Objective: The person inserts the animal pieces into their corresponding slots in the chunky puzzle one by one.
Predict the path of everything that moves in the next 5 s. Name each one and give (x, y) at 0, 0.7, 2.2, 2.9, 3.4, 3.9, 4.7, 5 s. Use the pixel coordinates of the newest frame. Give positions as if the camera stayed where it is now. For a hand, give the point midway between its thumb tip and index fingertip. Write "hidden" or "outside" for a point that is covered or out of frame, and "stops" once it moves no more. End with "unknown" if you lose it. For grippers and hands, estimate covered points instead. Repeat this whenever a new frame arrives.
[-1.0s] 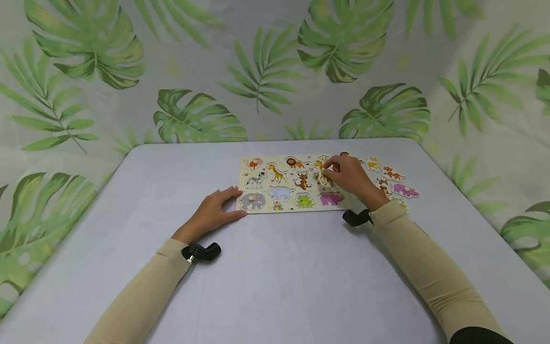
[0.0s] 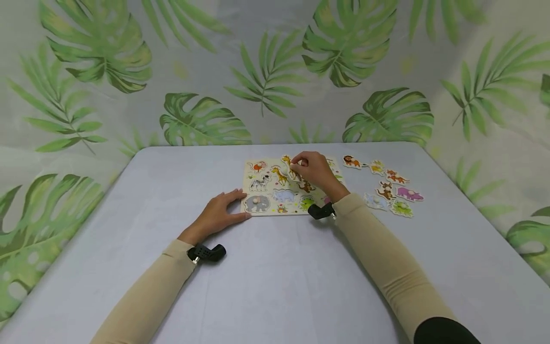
yellow giraffe puzzle piece: (291, 167) (283, 163) (282, 169) stops
right hand: (294, 165) (286, 160) (286, 167) stops

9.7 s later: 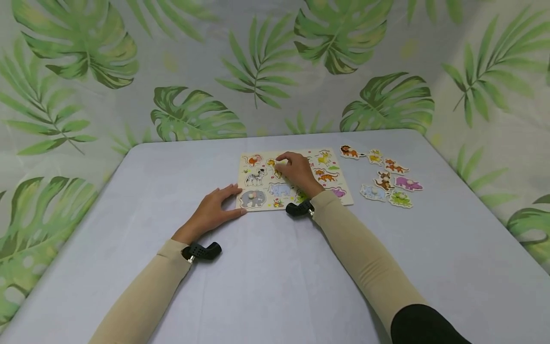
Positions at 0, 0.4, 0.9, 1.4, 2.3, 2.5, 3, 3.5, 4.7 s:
right hand: (279, 163) (279, 163) (279, 164) (279, 163) (279, 161) (281, 160) (290, 148) (316, 149) (368, 180)

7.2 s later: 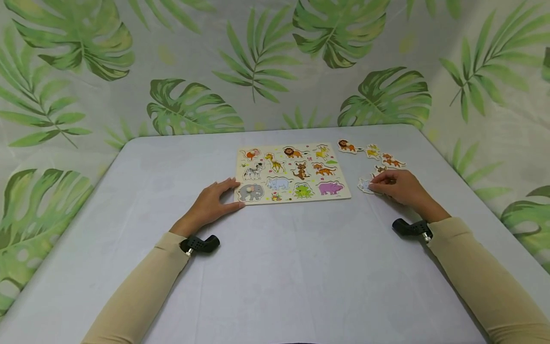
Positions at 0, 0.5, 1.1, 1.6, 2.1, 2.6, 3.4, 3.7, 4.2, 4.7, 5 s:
pale blue rhino puzzle piece: (369, 186) (368, 186) (368, 184) (364, 180) (351, 175) (330, 170) (304, 166) (296, 165) (287, 162) (281, 163) (279, 167)
right hand: (373, 185) (373, 185) (373, 183) (370, 180) (356, 175) (335, 170) (309, 165) (302, 164) (293, 160) (287, 161) (285, 165)

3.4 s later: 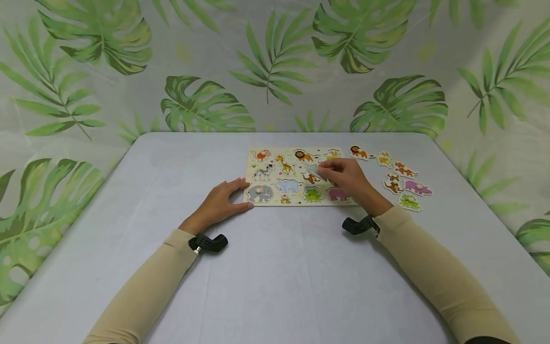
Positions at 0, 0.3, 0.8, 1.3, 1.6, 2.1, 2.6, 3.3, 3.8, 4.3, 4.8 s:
pale blue rhino puzzle piece: (315, 170) (307, 169) (299, 165) (293, 166) (290, 169) (287, 177) (288, 179) (289, 182) stops
right hand: (320, 170) (313, 167) (304, 163) (298, 164) (296, 168) (290, 175) (292, 178) (292, 181) stops

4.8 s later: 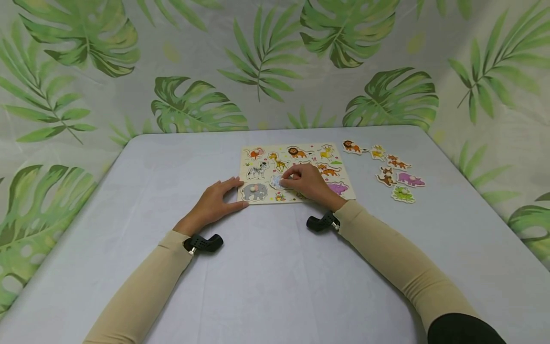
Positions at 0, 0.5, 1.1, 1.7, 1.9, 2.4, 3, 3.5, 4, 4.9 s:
right hand: (285, 180) (285, 181) (285, 181) (285, 181) (285, 181) (284, 181) (285, 177) (288, 173) (295, 159) (316, 133)

